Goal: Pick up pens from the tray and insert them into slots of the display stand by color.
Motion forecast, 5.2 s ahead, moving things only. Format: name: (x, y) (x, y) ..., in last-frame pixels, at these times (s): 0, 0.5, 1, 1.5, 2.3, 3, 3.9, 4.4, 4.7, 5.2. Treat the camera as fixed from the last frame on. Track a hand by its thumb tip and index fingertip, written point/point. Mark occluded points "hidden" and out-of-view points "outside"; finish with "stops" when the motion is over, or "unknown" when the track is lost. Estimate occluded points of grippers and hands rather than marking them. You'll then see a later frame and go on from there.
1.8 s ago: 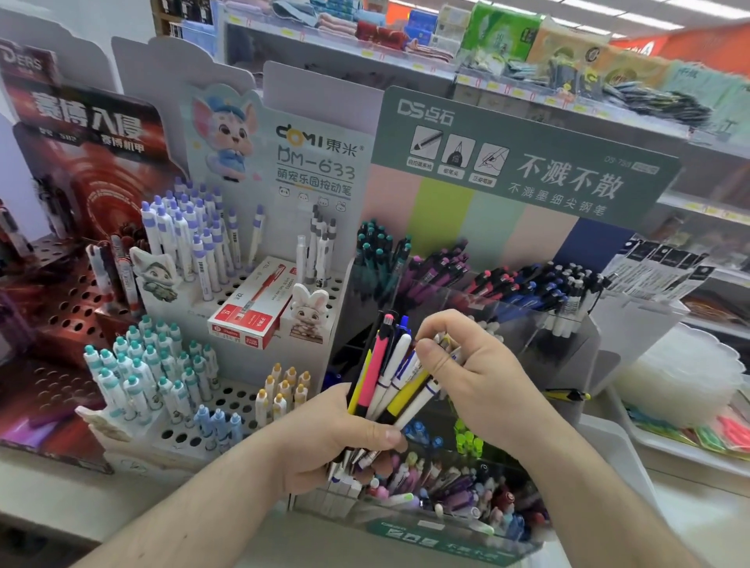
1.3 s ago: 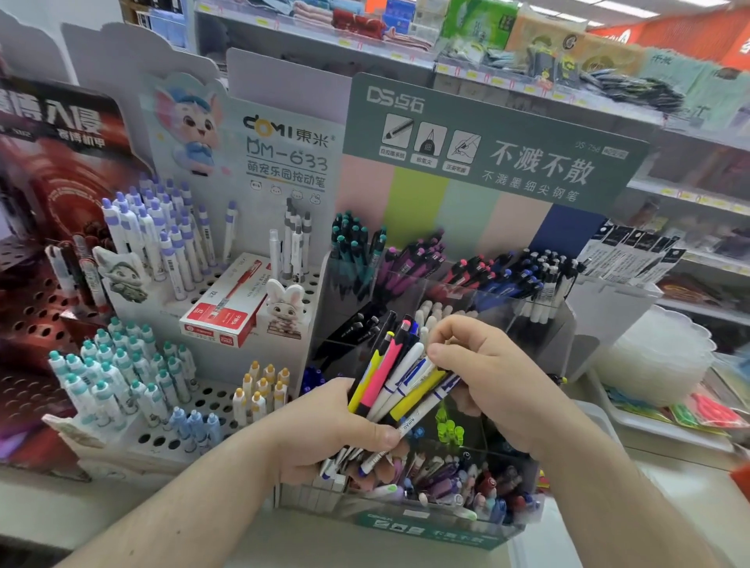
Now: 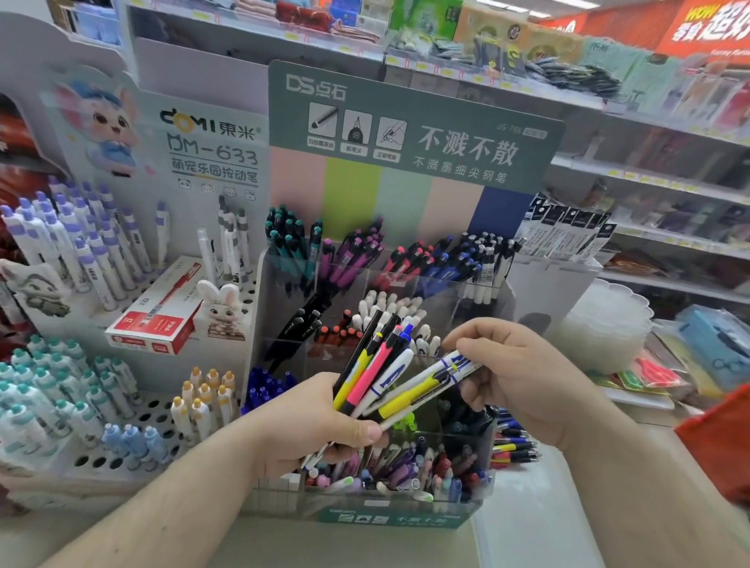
bunch of pens, mostly black: (354, 381) (348, 369) (362, 381) (374, 384) (392, 380) (421, 378) (417, 377) (390, 370) (386, 368) (395, 376)
pair of white pens: (420, 389) (513, 326) (447, 338) hidden hidden hidden hidden hidden hidden hidden
yellow and black pen: (408, 398) (399, 368) (411, 373) (428, 384) (495, 370) (474, 427) (491, 391) (488, 384) (540, 351) (483, 353)
yellow and black pen: (352, 378) (343, 367) (353, 380) (371, 388) (393, 392) (437, 400) (486, 365) (487, 373) (539, 341) (482, 345)
pink and black pen: (368, 375) (356, 357) (366, 368) (384, 376) (406, 382) hidden (448, 358) (415, 355) (410, 353) (423, 365)
white pen with blue clip: (387, 381) (370, 360) (383, 371) (400, 382) (422, 384) hidden (435, 363) (401, 354) (397, 355) (410, 363)
blue translucent pen: (403, 337) (378, 316) (383, 327) (400, 331) (420, 336) (442, 332) (425, 322) (388, 315) (384, 313) (402, 314)
left hand: (386, 432)/(385, 417) (393, 413)/(379, 398) (408, 419)/(393, 409) (418, 421)/(413, 415) (438, 419)/(422, 420) (451, 436)/(450, 415) (479, 385)/(441, 388) (436, 364)/(430, 382) (435, 365)/(426, 381) (447, 376)/(435, 398)
right hand: (458, 346)/(443, 354) (552, 308)/(538, 311) (461, 334)/(453, 324) (417, 360)/(429, 290) (498, 340)/(498, 324) (439, 359)/(460, 359) (525, 335)/(522, 352) (520, 357)/(509, 359) (583, 329)/(580, 327) (494, 335)/(492, 334)

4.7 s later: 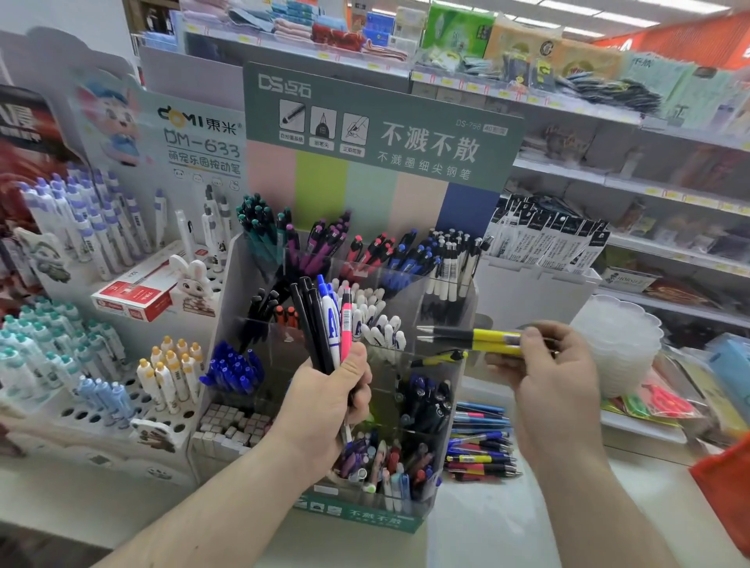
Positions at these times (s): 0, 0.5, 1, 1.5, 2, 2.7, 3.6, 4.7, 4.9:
bunch of pens, mostly black: (320, 345) (325, 352) (335, 354) (333, 350) (269, 321) (242, 291) (266, 306) (285, 313) (285, 316)
yellow and black pen: (483, 345) (438, 348) hidden hidden hidden hidden hidden hidden hidden
yellow and black pen: (483, 335) (438, 340) hidden hidden hidden hidden hidden hidden hidden
pink and black pen: (346, 334) (355, 345) (367, 352) (362, 359) (365, 317) (395, 217) hidden hidden hidden
white pen with blue clip: (333, 334) (342, 342) (354, 350) (351, 349) (286, 312) (260, 289) (281, 309) (428, 300) (435, 289)
blue translucent pen: (323, 293) (338, 295) (358, 300) (360, 301) (293, 268) (272, 247) (298, 271) (308, 296) (311, 297)
left hand: (366, 346)/(362, 364) (374, 357)/(366, 379) (384, 372)/(372, 392) (379, 371)/(361, 396) (301, 328)/(314, 341) (276, 317)/(287, 320) (295, 334)/(301, 338) (312, 334)/(308, 353) (316, 338)/(312, 354)
right hand: (528, 326)/(523, 323) (451, 330)/(449, 329) (438, 348)/(444, 331) (421, 310)/(416, 297) (396, 292)/(404, 283) (427, 201)/(440, 193) (316, 251)/(324, 234) (472, 285)/(493, 288) (462, 281)/(479, 277)

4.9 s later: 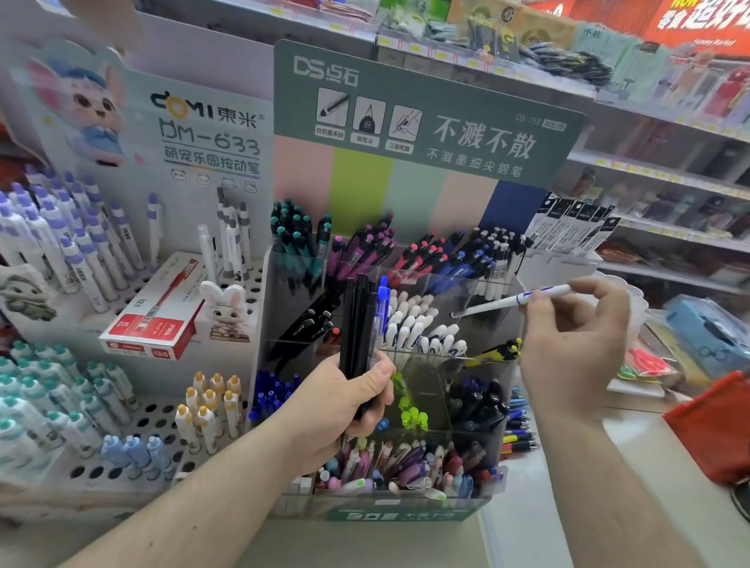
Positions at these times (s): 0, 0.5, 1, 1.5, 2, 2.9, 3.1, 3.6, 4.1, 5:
bunch of pens, mostly black: (354, 342) (360, 344) (368, 357) (287, 350) (240, 354) (254, 375) (275, 382) (299, 399) (302, 382) (303, 310)
white pen with blue clip: (513, 301) (457, 341) hidden hidden hidden hidden hidden hidden hidden hidden
blue translucent pen: (380, 319) (385, 321) (397, 336) (386, 353) (351, 371) hidden hidden hidden hidden hidden
left hand: (396, 365)/(389, 380) (397, 372)/(393, 384) (400, 391)/(403, 403) (322, 371)/(343, 366) (276, 374)/(294, 367) (282, 402)/(297, 395) (302, 416)/(309, 426) (313, 421)/(301, 439) (268, 353)/(283, 385) (254, 336)/(261, 340)
right hand: (541, 290)/(571, 290) (472, 327)/(454, 326) (396, 330)/(407, 294) (420, 331)/(436, 325) (367, 356)/(365, 345) (326, 370)/(312, 362) (292, 350)/(300, 303) (307, 367)/(299, 364) (334, 328)/(323, 337) (331, 247)/(336, 266)

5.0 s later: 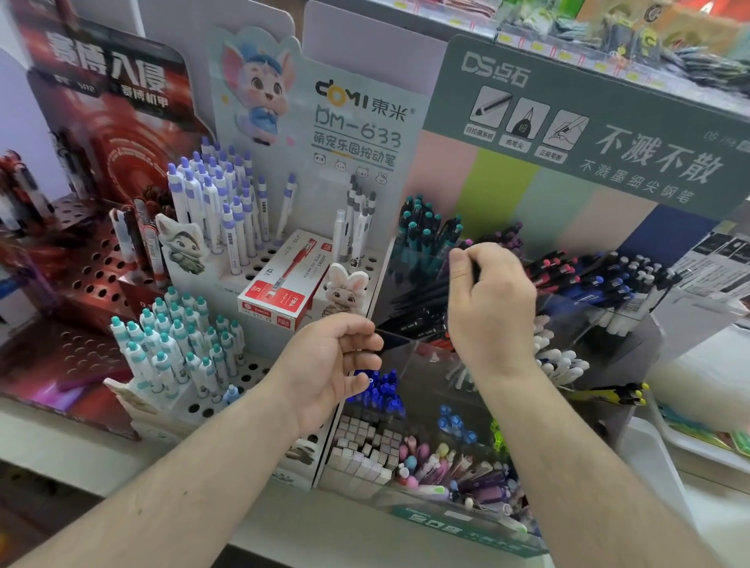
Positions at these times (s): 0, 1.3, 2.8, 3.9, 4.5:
bunch of assorted pens: hidden hidden (554, 483) (551, 513) (554, 514)
left hand: (370, 324)/(379, 329) (452, 386)/(470, 386) (564, 515)/(577, 512) (556, 515)/(569, 514) (558, 514)/(572, 513)
right hand: (462, 250)/(459, 269) (453, 343)/(446, 334) (575, 506)/(564, 473) (573, 541)/(564, 513) (575, 537)/(575, 519)

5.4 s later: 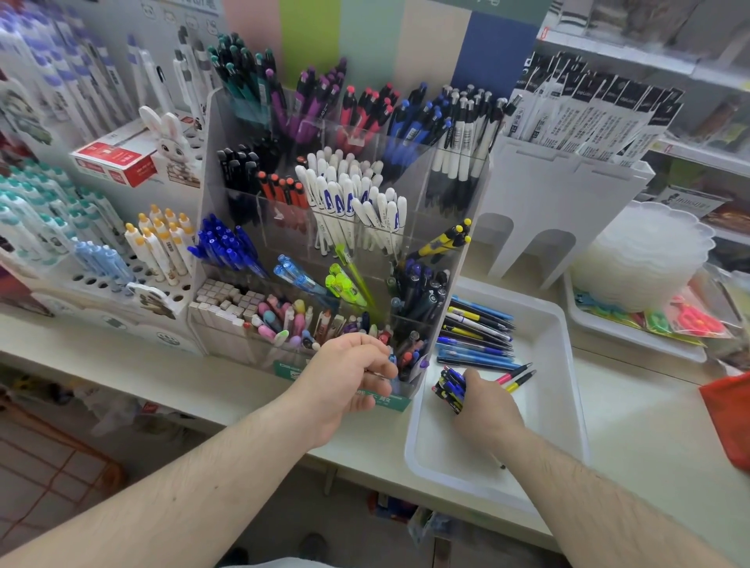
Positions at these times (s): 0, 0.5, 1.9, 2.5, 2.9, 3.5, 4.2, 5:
bunch of assorted pens: (462, 395) (485, 417) (224, 298) (140, 267) (148, 272) (112, 266) (113, 248) (111, 261)
pair of blue translucent pens: hidden hidden (233, 272) (136, 241) (152, 258) (124, 267) (197, 255) (188, 211)
slim black pens: hidden hidden hidden hidden hidden hidden (147, 236) (137, 253)
left hand: (381, 357)/(390, 354) (378, 360)/(387, 356) (233, 364)/(282, 319) (143, 311)/(198, 290) (157, 323)/(196, 295) (140, 281)/(167, 285) (140, 264)/(163, 265) (144, 268)/(159, 265)
right hand: (462, 409)/(462, 386) (462, 406)/(480, 391) (184, 291)/(214, 271) (179, 215)/(186, 191) (169, 241)/(164, 208) (179, 228)/(188, 223) (243, 228)/(274, 225) (276, 200)/(291, 192)

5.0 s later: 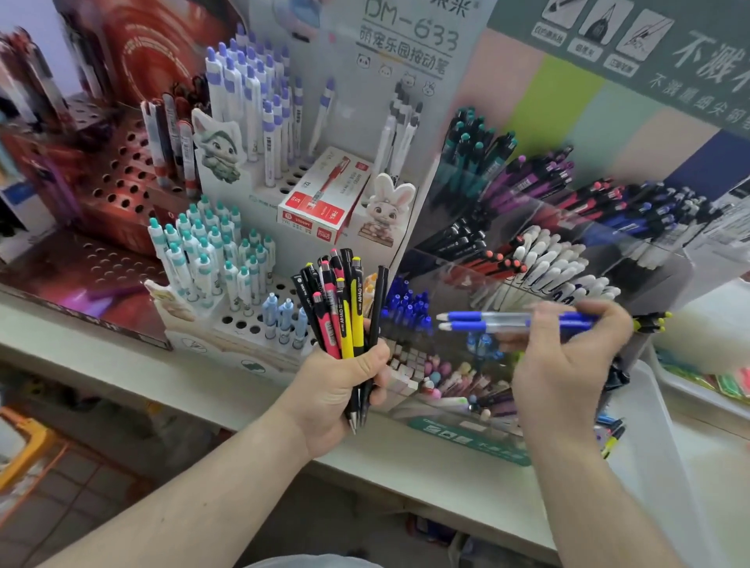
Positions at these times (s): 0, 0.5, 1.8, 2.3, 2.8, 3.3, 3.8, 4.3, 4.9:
bunch of assorted pens: (346, 334) (362, 331) (401, 345) (403, 344) (366, 330) (361, 298) (365, 293) (365, 294) (392, 299)
pair of blue translucent pens: (513, 321) (414, 312) hidden hidden hidden hidden hidden hidden hidden
slim black pens: (374, 328) (389, 328) (429, 336) (443, 369) (479, 332) (450, 316) (566, 204) hidden hidden
left hand: (398, 350)/(387, 339) (407, 356)/(403, 347) (452, 402)/(448, 381) (446, 380)/(444, 380) (419, 356)/(404, 352) (392, 301)/(407, 305) (417, 326)/(404, 314) (405, 329)/(394, 328) (423, 340)/(422, 332)
right hand: (548, 298)/(576, 297) (450, 310)/(454, 293) (434, 310)/(423, 270) (459, 310)/(455, 294) (528, 297)/(532, 282) (489, 313)/(500, 302) (603, 189)/(636, 173) (437, 199)/(454, 222) (374, 290)/(418, 250)

